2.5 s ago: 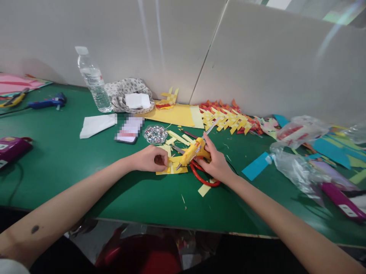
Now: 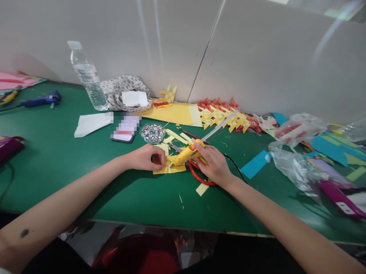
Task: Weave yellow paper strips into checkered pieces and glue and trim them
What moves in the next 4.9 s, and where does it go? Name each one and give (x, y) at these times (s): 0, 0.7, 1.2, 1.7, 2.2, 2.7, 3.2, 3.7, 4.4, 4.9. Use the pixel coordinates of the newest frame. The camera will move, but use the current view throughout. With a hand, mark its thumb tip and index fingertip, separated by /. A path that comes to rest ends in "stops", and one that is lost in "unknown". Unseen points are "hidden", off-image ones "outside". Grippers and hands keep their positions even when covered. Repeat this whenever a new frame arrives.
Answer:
yellow hot glue gun: (188, 153) (188, 154) (188, 154) (189, 152) (192, 149) (197, 145) stops
left hand: (161, 167)/(161, 166) (161, 167)/(162, 166) (161, 167)/(161, 166) (162, 155)/(167, 161) (162, 171)/(168, 162) (166, 170)/(165, 165) (171, 169)/(165, 166) (171, 168)/(165, 164) (157, 146)/(154, 146) (161, 145)/(159, 139)
right hand: (197, 156)/(196, 142) (197, 156)/(195, 142) (195, 157)/(194, 142) (198, 156)/(195, 139) (199, 156)/(202, 132) (204, 153)/(211, 129) (203, 151)/(215, 129) stops

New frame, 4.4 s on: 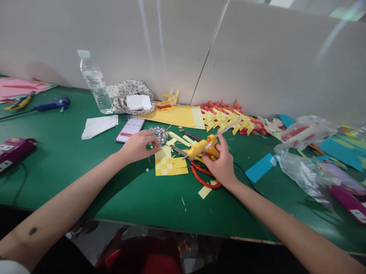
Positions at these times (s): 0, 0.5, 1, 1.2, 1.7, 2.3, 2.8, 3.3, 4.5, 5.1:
yellow hot glue gun: (202, 147) (202, 147) (212, 140) (217, 138) (216, 139) (214, 139) (214, 139) (214, 139) hidden (191, 155)
woven yellow checkered paper piece: (169, 163) (169, 163) (170, 162) (170, 159) (165, 138) (170, 170) (171, 173) (169, 169) stops
left hand: (160, 148)/(157, 148) (164, 148)/(161, 142) (167, 168)/(171, 155) (166, 158)/(170, 154) (155, 133)/(158, 128) (172, 158)/(174, 158) (180, 176)/(176, 173) (173, 150)/(169, 150) (174, 160)/(174, 159) (170, 154)/(173, 154)
right hand: (205, 155)/(218, 132) (205, 155)/(217, 132) (209, 150)/(228, 131) stops

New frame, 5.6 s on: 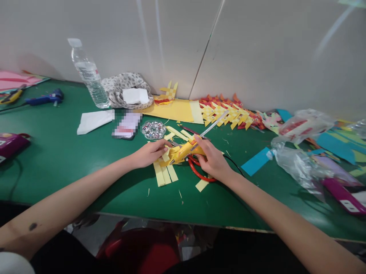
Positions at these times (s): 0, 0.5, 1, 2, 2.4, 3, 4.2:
left hand: (167, 148)/(170, 149) (168, 149)/(170, 149) (167, 149)/(170, 148) (167, 149)/(170, 149) (167, 149)/(171, 149) (167, 149)/(170, 149) (169, 164)/(173, 152)

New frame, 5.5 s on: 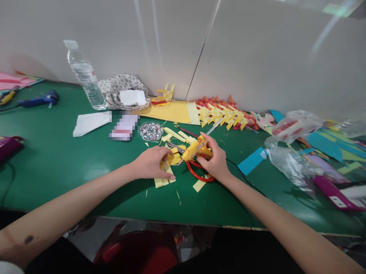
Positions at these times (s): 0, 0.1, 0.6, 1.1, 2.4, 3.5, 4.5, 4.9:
yellow hot glue gun: (194, 149) (193, 149) (194, 139) (174, 150) (190, 142) (179, 145) (174, 151) (173, 150)
left hand: (175, 179)/(171, 159) (175, 182)/(171, 159) (162, 142)/(163, 146) (165, 134)/(167, 139) (211, 117)/(201, 127) (182, 117)/(184, 123) (188, 121)/(185, 128) (186, 119)/(182, 127)
right hand: (200, 157)/(201, 135) (200, 156)/(201, 135) (201, 149)/(205, 126) (182, 156)/(180, 130) (195, 148)/(209, 143) (185, 151)/(195, 150) (182, 156)/(191, 154) (183, 154)/(191, 154)

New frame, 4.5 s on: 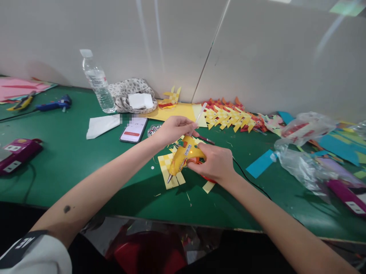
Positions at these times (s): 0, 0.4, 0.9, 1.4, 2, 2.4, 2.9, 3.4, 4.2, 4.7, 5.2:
yellow hot glue gun: (183, 154) (182, 153) (206, 137) (206, 137) (192, 149) (182, 151) (181, 152) (183, 151) (181, 153) stops
left hand: (199, 125)/(195, 132) (196, 123)/(192, 131) (175, 154)/(171, 152) (173, 188)/(165, 173) (170, 164)/(172, 160) (169, 158)/(172, 156) (168, 155)/(172, 155) (167, 155)/(172, 155) stops
right hand: (192, 159)/(200, 157) (193, 157)/(201, 157) (209, 143)/(220, 145) (210, 144)/(221, 146) (197, 155)/(207, 151) (189, 158)/(198, 154) (190, 157)/(197, 155) (191, 157)/(199, 154) (190, 158)/(196, 155) stops

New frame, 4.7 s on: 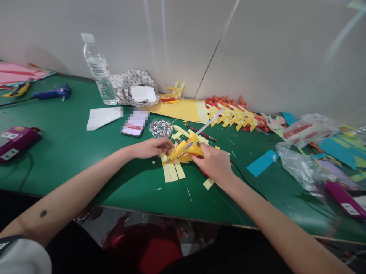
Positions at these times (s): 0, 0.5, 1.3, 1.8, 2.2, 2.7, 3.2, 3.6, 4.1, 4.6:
yellow hot glue gun: (184, 148) (182, 149) (183, 148) (182, 148) (185, 146) (184, 152) (200, 142) (209, 135) (204, 140) (211, 134)
left hand: (167, 149)/(174, 149) (167, 149)/(174, 150) (166, 149)/(174, 150) (166, 149)/(174, 149) (166, 150)/(175, 149) (169, 159)/(173, 150) (168, 165)/(173, 152) (169, 168)/(175, 154) (171, 176)/(177, 154) (174, 161)/(175, 152)
right hand: (193, 154)/(199, 151) (192, 155)/(198, 151) (191, 154)/(200, 150) (190, 154)/(198, 150) (193, 155)/(200, 150) (194, 157)/(200, 150) (203, 150)/(212, 144) (210, 143)/(217, 142) (206, 145)/(213, 143) (212, 139)/(220, 137)

